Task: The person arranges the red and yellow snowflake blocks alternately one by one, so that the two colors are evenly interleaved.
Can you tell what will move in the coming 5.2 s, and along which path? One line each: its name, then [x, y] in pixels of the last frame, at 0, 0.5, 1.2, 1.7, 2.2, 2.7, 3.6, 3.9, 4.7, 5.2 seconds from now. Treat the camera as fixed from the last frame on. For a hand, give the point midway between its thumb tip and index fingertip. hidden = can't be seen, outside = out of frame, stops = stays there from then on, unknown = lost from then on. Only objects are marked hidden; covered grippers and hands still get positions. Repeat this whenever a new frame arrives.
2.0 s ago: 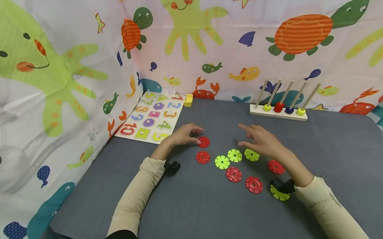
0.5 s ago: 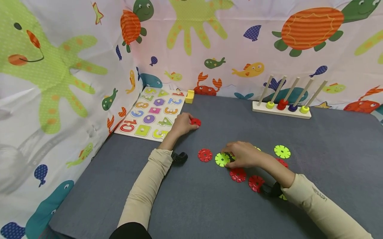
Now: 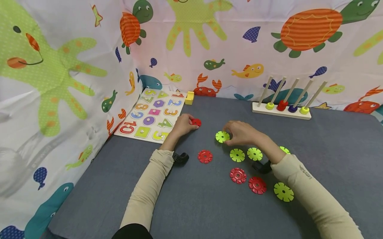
yellow snowflake block: [222, 137] [210, 122] [208, 125] [207, 125] [208, 125] [208, 125] [209, 125] [209, 125] [209, 125] [212, 124]
red snowflake block: [205, 157] [205, 157] [205, 157] [205, 157] [205, 157] [205, 157] [218, 130] [222, 128] stops
left hand: [198, 123] [197, 123] [198, 123] [203, 121] [210, 125] [210, 125] [210, 125] [210, 125] [210, 125] [213, 123]
right hand: [225, 138] [213, 124] [209, 124] [212, 130] [207, 151] [206, 157] [218, 131] [223, 127] [223, 126] [239, 147]

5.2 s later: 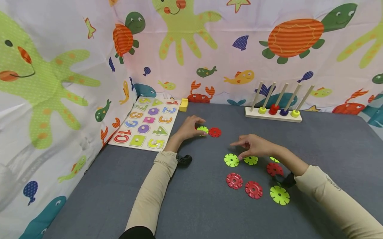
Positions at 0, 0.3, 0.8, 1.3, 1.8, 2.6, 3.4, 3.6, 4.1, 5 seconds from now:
yellow snowflake block: [232, 160] [232, 160] [232, 160] [232, 160] [231, 134] stops
red snowflake block: [234, 181] [234, 181] [234, 181] [234, 181] [234, 181] [234, 181] [234, 180] [235, 180] [234, 178] [245, 139]
left hand: [208, 129] [216, 132] [217, 132] [217, 132] [216, 132] [217, 132] [229, 134] stops
right hand: [233, 151] [232, 159] [232, 159] [232, 160] [232, 135] [228, 133] [234, 180] [234, 180] [235, 178] [247, 140]

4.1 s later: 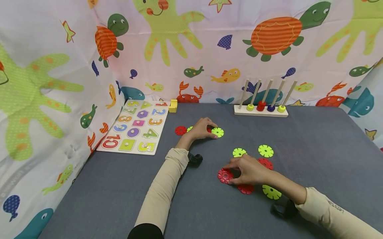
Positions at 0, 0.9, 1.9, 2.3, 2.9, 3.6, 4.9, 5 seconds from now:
red snowflake block: [226, 176] [234, 136] [230, 133] stops
yellow snowflake block: [239, 153] [239, 153] [239, 153] [239, 153] [240, 154] [240, 155] [244, 147] [248, 139]
left hand: [219, 132] [219, 132] [219, 132] [228, 132] [231, 132] stops
right hand: [226, 176] [236, 137] [234, 132] [242, 145] [241, 154] [241, 154] [245, 147] [248, 140]

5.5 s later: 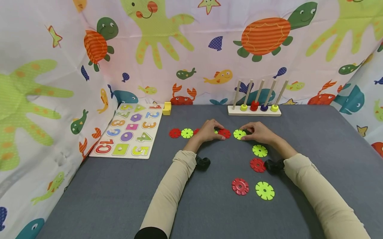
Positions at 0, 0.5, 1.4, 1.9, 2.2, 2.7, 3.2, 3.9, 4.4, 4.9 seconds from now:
red snowflake block: [257, 165] [257, 165] [257, 165] [257, 165] [257, 165] [259, 165] [260, 137] [251, 135] stops
left hand: [225, 134] [225, 133] [238, 133] [240, 134] [239, 134] [239, 134] [240, 134] [239, 134] [243, 134] [251, 135]
right hand: [241, 134] [238, 133] [257, 158] [258, 164] [257, 163] [258, 165] [261, 138] [253, 134] [257, 138] [260, 150]

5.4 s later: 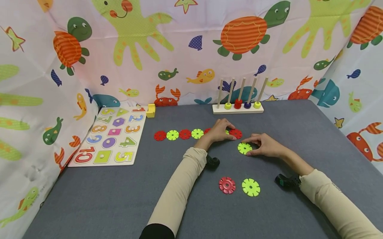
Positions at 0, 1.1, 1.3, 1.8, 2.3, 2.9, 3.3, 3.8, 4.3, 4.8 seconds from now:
red snowflake block: [236, 134] [237, 133] [237, 133] [237, 133] [242, 129] stops
yellow snowflake block: [245, 148] [248, 134] stops
red snowflake block: [227, 185] [227, 185] [227, 185] [227, 185] [227, 185] [227, 186] [229, 186] [256, 135] [262, 133] [262, 133]
left hand: [236, 133] [236, 134] [236, 134] [240, 133] [249, 134] stops
right hand: [245, 148] [249, 133] [249, 134] [250, 133] [239, 173] [226, 186] [227, 186] [255, 137] [262, 133] [262, 133]

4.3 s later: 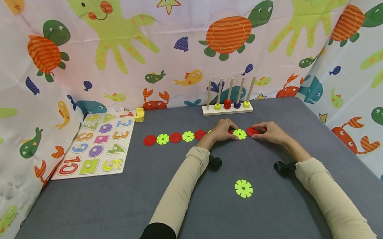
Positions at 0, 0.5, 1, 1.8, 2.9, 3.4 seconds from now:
yellow snowflake block: [244, 189] [244, 189] [244, 189] [245, 186] [266, 131] [265, 131]
left hand: [239, 133] [239, 134] [245, 133] [251, 132] stops
right hand: [252, 132] [252, 132] [248, 154] [243, 187] [266, 132] [265, 131]

